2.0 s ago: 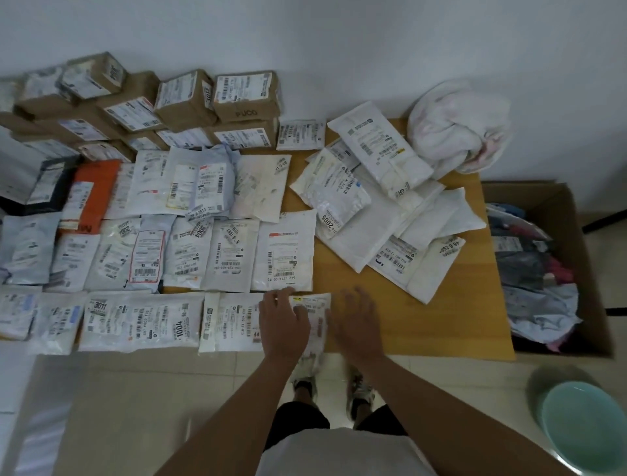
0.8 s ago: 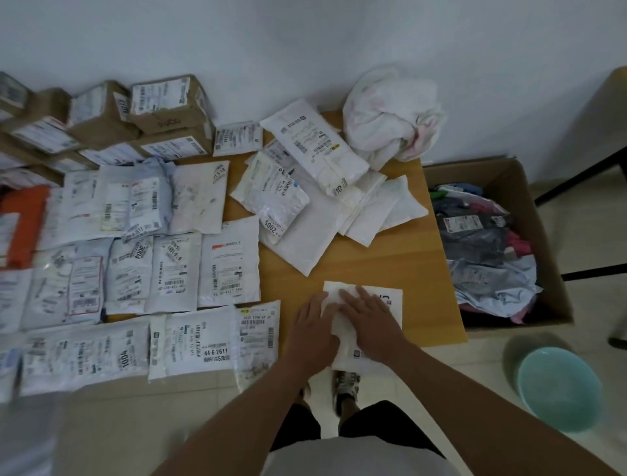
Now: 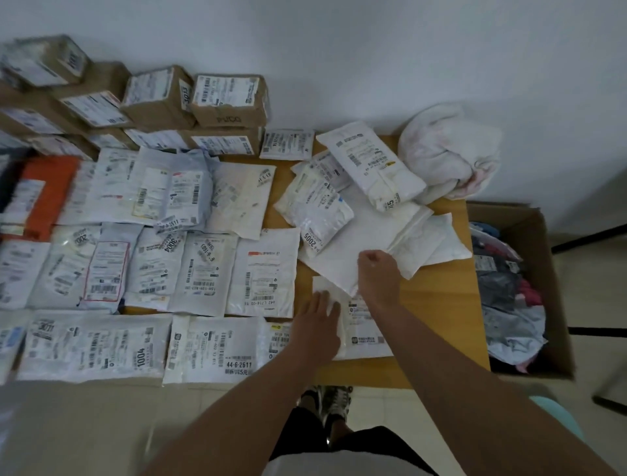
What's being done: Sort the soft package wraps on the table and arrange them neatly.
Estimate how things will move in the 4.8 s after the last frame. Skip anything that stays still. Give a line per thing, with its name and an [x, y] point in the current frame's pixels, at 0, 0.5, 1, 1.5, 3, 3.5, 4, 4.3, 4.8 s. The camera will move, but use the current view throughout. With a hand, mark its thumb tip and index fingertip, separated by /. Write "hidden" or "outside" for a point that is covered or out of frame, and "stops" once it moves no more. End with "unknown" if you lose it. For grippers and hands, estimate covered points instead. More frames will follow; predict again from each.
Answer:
white flat mailer marked 5: [353, 320] [349, 300] [355, 295] [360, 307] [365, 344] [366, 351] [370, 352] stops
large white mailer with teal label: [358, 240] [379, 262] [420, 332] [445, 340] [443, 337] [446, 345] [452, 347] stops
small cream mailer with barcode label: [421, 245] [421, 245] [421, 245] [421, 245] [421, 245] [421, 245] [421, 245] [421, 245] [390, 277]
left hand: [337, 329]/[337, 295] [346, 309]/[344, 285] [346, 315]/[347, 290] [379, 345]/[367, 307] [383, 366]/[375, 346] [383, 373]/[377, 353] [373, 344]/[365, 335] [374, 298]/[366, 286] [415, 262]/[392, 276]
right hand: [363, 257]/[358, 257] [395, 308]/[397, 276] [388, 376]/[390, 344] [427, 342]/[448, 311] [419, 343]/[444, 316] [423, 345]/[443, 326] [416, 336]/[426, 309] [404, 274]/[409, 253] [376, 324]/[375, 310]

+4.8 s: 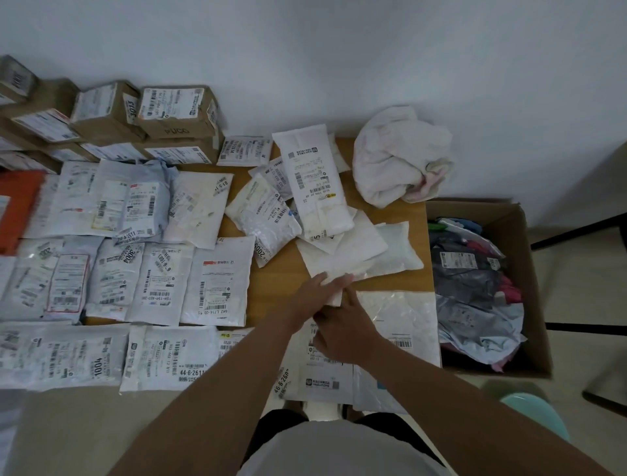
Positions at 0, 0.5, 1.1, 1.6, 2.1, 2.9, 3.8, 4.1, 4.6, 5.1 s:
small cream mailer with barcode label: [338, 285] [312, 303] [308, 281] [290, 282] [288, 277] [288, 274] [283, 280] [288, 282] [286, 281] [264, 271]
cream flat mailer with yellow tag: [348, 247] [335, 249] [351, 217] [329, 287] [326, 283] [328, 282] [335, 274] [340, 271] [339, 274] [352, 249]
small puffy white mailer: [395, 250] [395, 250] [388, 250] [382, 249] [381, 245] [395, 265] [400, 263] stops
long white padded mailer with yellow tag: [313, 182] [313, 182] [313, 182] [313, 182] [313, 182] [313, 182] [313, 182] [313, 182] [313, 182] [291, 175]
left hand: [354, 271]/[341, 283] [279, 290]/[264, 270] [306, 299]/[294, 268] [315, 287]/[305, 266] [333, 309]/[312, 269] [335, 307]/[313, 268] [296, 303]/[287, 276] [287, 310]/[284, 274] [285, 310]/[273, 276] [280, 259]/[269, 237]
right hand: [320, 332]/[323, 318] [341, 286]/[351, 261] [380, 224]/[377, 221] [374, 266]/[395, 240] [396, 251]/[391, 241] [377, 282]/[391, 255] [308, 317]/[322, 280] [307, 352]/[315, 291] [309, 350]/[315, 292] [291, 223]/[325, 208]

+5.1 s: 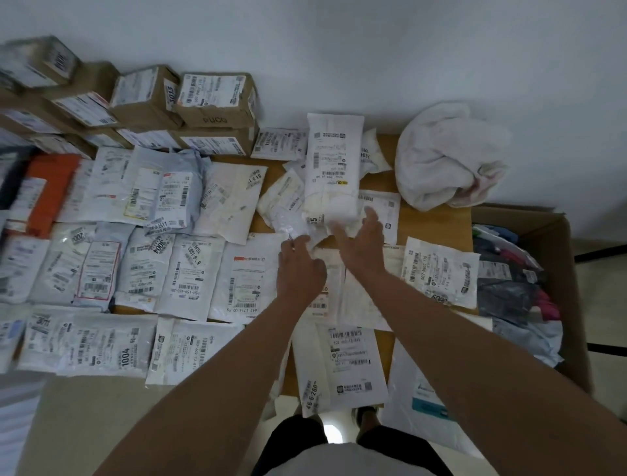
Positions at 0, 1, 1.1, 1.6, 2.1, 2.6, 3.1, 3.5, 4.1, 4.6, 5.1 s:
long white padded mailer with yellow tag: [333, 172] [362, 299] [356, 318] [358, 324] stops
crinkled white mailer marked 2005: [289, 208] [289, 208] [289, 208] [291, 209] [287, 184] [268, 201] [273, 201] stops
long narrow white padded mailer: [372, 155] [372, 155] [372, 155] [372, 155] [372, 155] [372, 155] [355, 143] [336, 124] [351, 138] stops
small flat white square mailer: [379, 213] [379, 213] [379, 213] [379, 213] [379, 213] [379, 213] [379, 213] [379, 213] [379, 213] [360, 209] [337, 186]
left hand: [316, 260]/[305, 235] [357, 288]/[356, 288] [344, 275]/[337, 278] [270, 230]/[260, 226] [242, 204]/[252, 211] [260, 216]/[245, 191] [278, 229]/[269, 203] [276, 229]/[268, 205] [276, 229]/[269, 206] [277, 228]/[267, 205] [285, 232]/[278, 206]
right hand: [331, 222]/[366, 208] [376, 248]/[395, 231] [372, 267]/[388, 246] [309, 217]/[323, 203] [310, 197]/[309, 182] [318, 190]/[323, 191] [329, 164]/[342, 149] [311, 157]/[325, 135] [322, 162]/[332, 150] [335, 221]/[356, 205] [319, 212]/[339, 185]

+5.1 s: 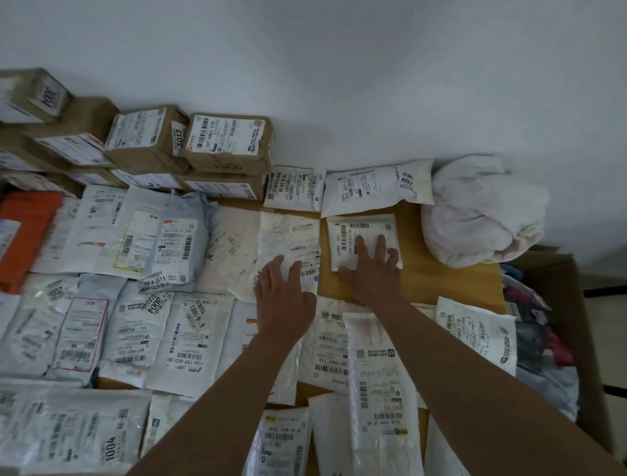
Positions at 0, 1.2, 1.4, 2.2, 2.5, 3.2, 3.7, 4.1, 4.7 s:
large white mailer with teal label: [481, 474] [481, 474] [481, 474] [481, 474] [481, 474] [481, 474] [481, 474] [481, 474] [495, 469]
small puffy white mailer: [477, 336] [477, 336] [473, 339] [404, 249] [398, 244] [406, 245] [403, 240] [407, 245] [407, 245]
long white padded mailer with yellow tag: [382, 391] [379, 364] [366, 378] [349, 352] [346, 342] [356, 374] [358, 377] [358, 377] [364, 377]
small flat white square mailer: [363, 241] [363, 246] [363, 246] [363, 246] [363, 246] [363, 246] [350, 237] stops
left hand: [306, 293]/[297, 262] [361, 324]/[364, 322] [352, 338]/[360, 336] [332, 323]/[337, 318] [332, 313]/[334, 308] [346, 324]/[323, 306] [362, 283]/[362, 254] [357, 298]/[337, 277] [372, 358]/[332, 319]
right hand: [340, 266]/[361, 236] [405, 324]/[406, 315] [442, 354]/[471, 315] [398, 263]/[421, 249] [378, 276]/[398, 249] [397, 305]/[397, 292] [381, 283]/[382, 252] [404, 318]/[414, 303] [458, 410]/[506, 382]

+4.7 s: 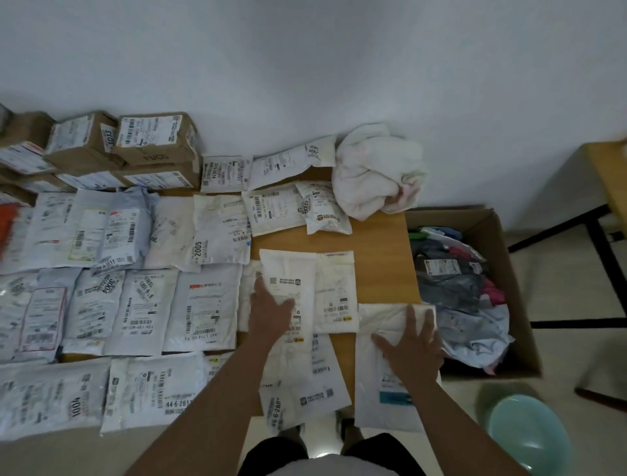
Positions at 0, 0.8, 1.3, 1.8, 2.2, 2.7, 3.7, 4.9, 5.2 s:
long white padded mailer with yellow tag: [288, 314] [382, 293] [387, 275] [388, 267] stops
left hand: [294, 298]/[260, 273] [373, 274]/[353, 270] [368, 288]/[363, 282] [351, 302]/[346, 291] [302, 341]/[290, 323] [298, 316]/[284, 294] [119, 441]/[125, 421] [13, 414]/[7, 401] [18, 421]/[18, 401]
right hand: [373, 333]/[412, 306] [390, 293]/[401, 280] [385, 273]/[391, 263] [395, 296]/[406, 276] [312, 368]/[310, 334] [317, 331]/[317, 303] [201, 443]/[211, 408] [85, 469]/[117, 421] [25, 462]/[61, 401]

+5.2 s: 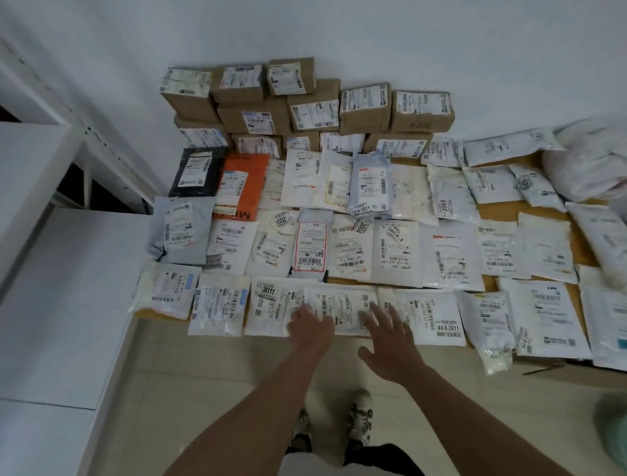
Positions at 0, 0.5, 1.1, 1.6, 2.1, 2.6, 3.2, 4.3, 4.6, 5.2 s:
left hand: [327, 319]/[308, 307] [254, 318]/[238, 304] [179, 289]/[171, 267] [171, 294]/[163, 272] [172, 216]/[159, 192] [98, 55]/[81, 5] outside [486, 209]/[488, 199] [438, 185]/[443, 178] [523, 157]/[518, 161]
right hand: [356, 346]/[361, 308] [271, 333]/[269, 298] [201, 322]/[208, 286] [192, 343]/[206, 301] [187, 235]/[212, 200] [135, 67]/[187, 26] unknown

